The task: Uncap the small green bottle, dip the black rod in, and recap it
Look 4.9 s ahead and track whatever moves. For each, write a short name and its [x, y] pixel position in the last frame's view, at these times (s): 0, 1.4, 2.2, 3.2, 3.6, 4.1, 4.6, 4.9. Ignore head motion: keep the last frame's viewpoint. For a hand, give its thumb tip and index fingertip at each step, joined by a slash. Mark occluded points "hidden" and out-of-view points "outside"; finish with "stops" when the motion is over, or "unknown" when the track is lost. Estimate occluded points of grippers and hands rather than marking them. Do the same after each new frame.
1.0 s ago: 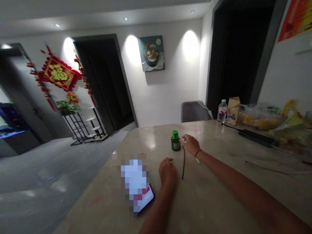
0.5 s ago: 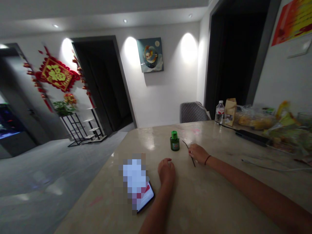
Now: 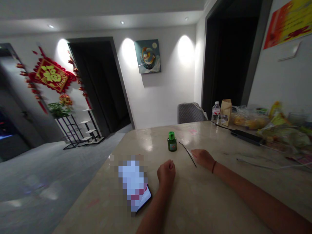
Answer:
small green glass bottle: [172, 145] [172, 145] [175, 162] stops
green bottle cap: [171, 135] [171, 135] [175, 148] stops
left hand: [172, 162]/[170, 170] [171, 164]/[167, 157] [180, 166]/[172, 159] stops
right hand: [193, 154]/[194, 159] [177, 138]/[177, 134] [172, 153]/[174, 147] [177, 155]/[167, 142] [176, 155]/[168, 143] [175, 157]/[170, 146] [178, 159]/[171, 144] [172, 156]/[175, 147]

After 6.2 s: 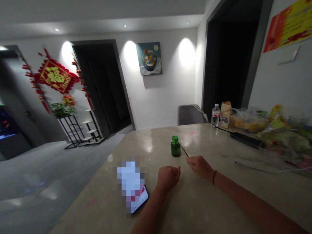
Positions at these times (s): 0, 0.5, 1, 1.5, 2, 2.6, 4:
small green glass bottle: [175, 150] [175, 150] [176, 150] [176, 161] [172, 161] stops
green bottle cap: [175, 139] [175, 139] [175, 139] [175, 147] [175, 149] [178, 152] hidden
left hand: [180, 167]/[175, 179] [166, 158]/[171, 176] [172, 164]/[168, 162] [178, 167]/[167, 157] [180, 163]/[171, 155] [180, 166]/[170, 157] [178, 164]/[168, 157]
right hand: [187, 159]/[193, 165] [192, 155]/[200, 171] [176, 143]/[175, 135] [170, 152]/[175, 145] [170, 155]/[175, 151] [177, 158]/[173, 143] [196, 152]/[197, 144]

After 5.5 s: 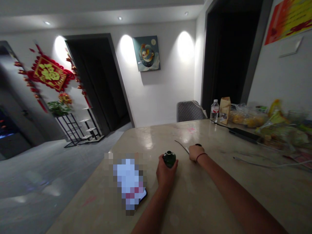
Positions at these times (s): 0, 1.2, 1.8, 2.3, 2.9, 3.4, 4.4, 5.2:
small green glass bottle: [169, 160] [169, 160] [170, 160] [169, 160] [169, 160] [173, 159] hidden [168, 147]
thin black rod: [183, 148] [181, 154] [175, 149] [185, 129] [170, 143] [172, 140] hidden [165, 130]
left hand: [176, 161]/[166, 155] [176, 161]/[167, 155] [177, 161]/[166, 155] [177, 161]/[166, 155] [176, 161]/[166, 155] [169, 171]/[170, 155] [166, 166]/[163, 158] [170, 161]/[168, 171]
right hand: [192, 155]/[191, 152] [175, 145]/[175, 147] [181, 152]/[180, 152] [186, 127]/[183, 124] [174, 150]/[172, 145] [175, 161]/[172, 150] unknown

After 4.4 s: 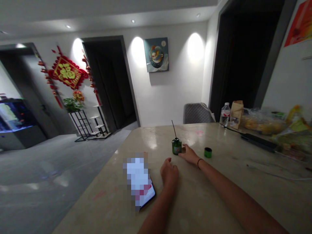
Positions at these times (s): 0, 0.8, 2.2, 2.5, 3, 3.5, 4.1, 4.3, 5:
green bottle cap: [208, 152] [208, 152] [208, 152] [208, 152] [208, 152] [208, 152] [208, 152] [208, 152] [192, 142]
thin black rod: hidden [175, 130] [168, 134] [169, 135] [169, 135] [171, 134] [180, 113] [187, 128] [206, 160]
short white stick: hidden hidden hidden hidden hidden hidden [179, 128] [193, 143] [201, 169]
left hand: [173, 166]/[170, 159] [178, 162]/[175, 171] [180, 163]/[177, 171] [180, 163]/[177, 171] [178, 163]/[176, 170] stops

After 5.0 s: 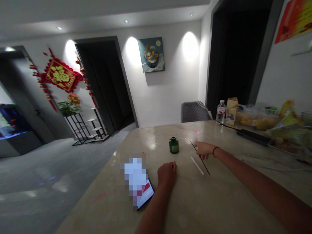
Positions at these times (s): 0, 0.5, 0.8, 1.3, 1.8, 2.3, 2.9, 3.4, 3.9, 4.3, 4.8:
small green glass bottle: [174, 146] [174, 146] [174, 146] [174, 146] [180, 159] [181, 161] [181, 161] [182, 161] [177, 149] stops
green bottle cap: [189, 141] [178, 135] [171, 131] [173, 136] [178, 145] [181, 148] [180, 149] [181, 148] [175, 139] stops
thin black rod: [200, 157] [214, 172] [214, 172] [214, 172] [214, 172] [214, 172] [214, 172] [214, 172] [214, 172] [214, 172] [195, 155]
short white stick: [197, 166] [197, 166] [197, 166] [197, 166] [197, 166] [197, 166] [197, 166] [197, 166] [197, 166] [197, 166] [192, 154]
right hand: [198, 154]/[193, 152] [195, 138]/[194, 135] [171, 134]/[171, 133] [172, 143]/[174, 138] [179, 154]/[179, 147] [183, 151]/[180, 152] [186, 140]/[184, 139] [182, 152]/[180, 144] [175, 145]/[175, 138] [189, 153]/[192, 145] [189, 151]/[190, 151]

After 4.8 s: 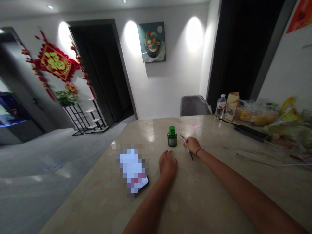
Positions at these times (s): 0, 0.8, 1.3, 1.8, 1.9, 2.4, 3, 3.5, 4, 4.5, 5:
small green glass bottle: [172, 140] [172, 140] [172, 140] [172, 140] [172, 140] [171, 141] [177, 153] [172, 154] stops
green bottle cap: [172, 130] [172, 130] [172, 130] [172, 130] [172, 130] [171, 130] [177, 140] [173, 144] stops
left hand: [174, 159]/[171, 151] [167, 157]/[171, 144] [170, 156]/[170, 161] [162, 144]/[166, 161] [163, 146]/[166, 162] [166, 154]/[165, 150] [178, 159]/[171, 147] [181, 156]/[173, 149] [180, 157]/[171, 153] stops

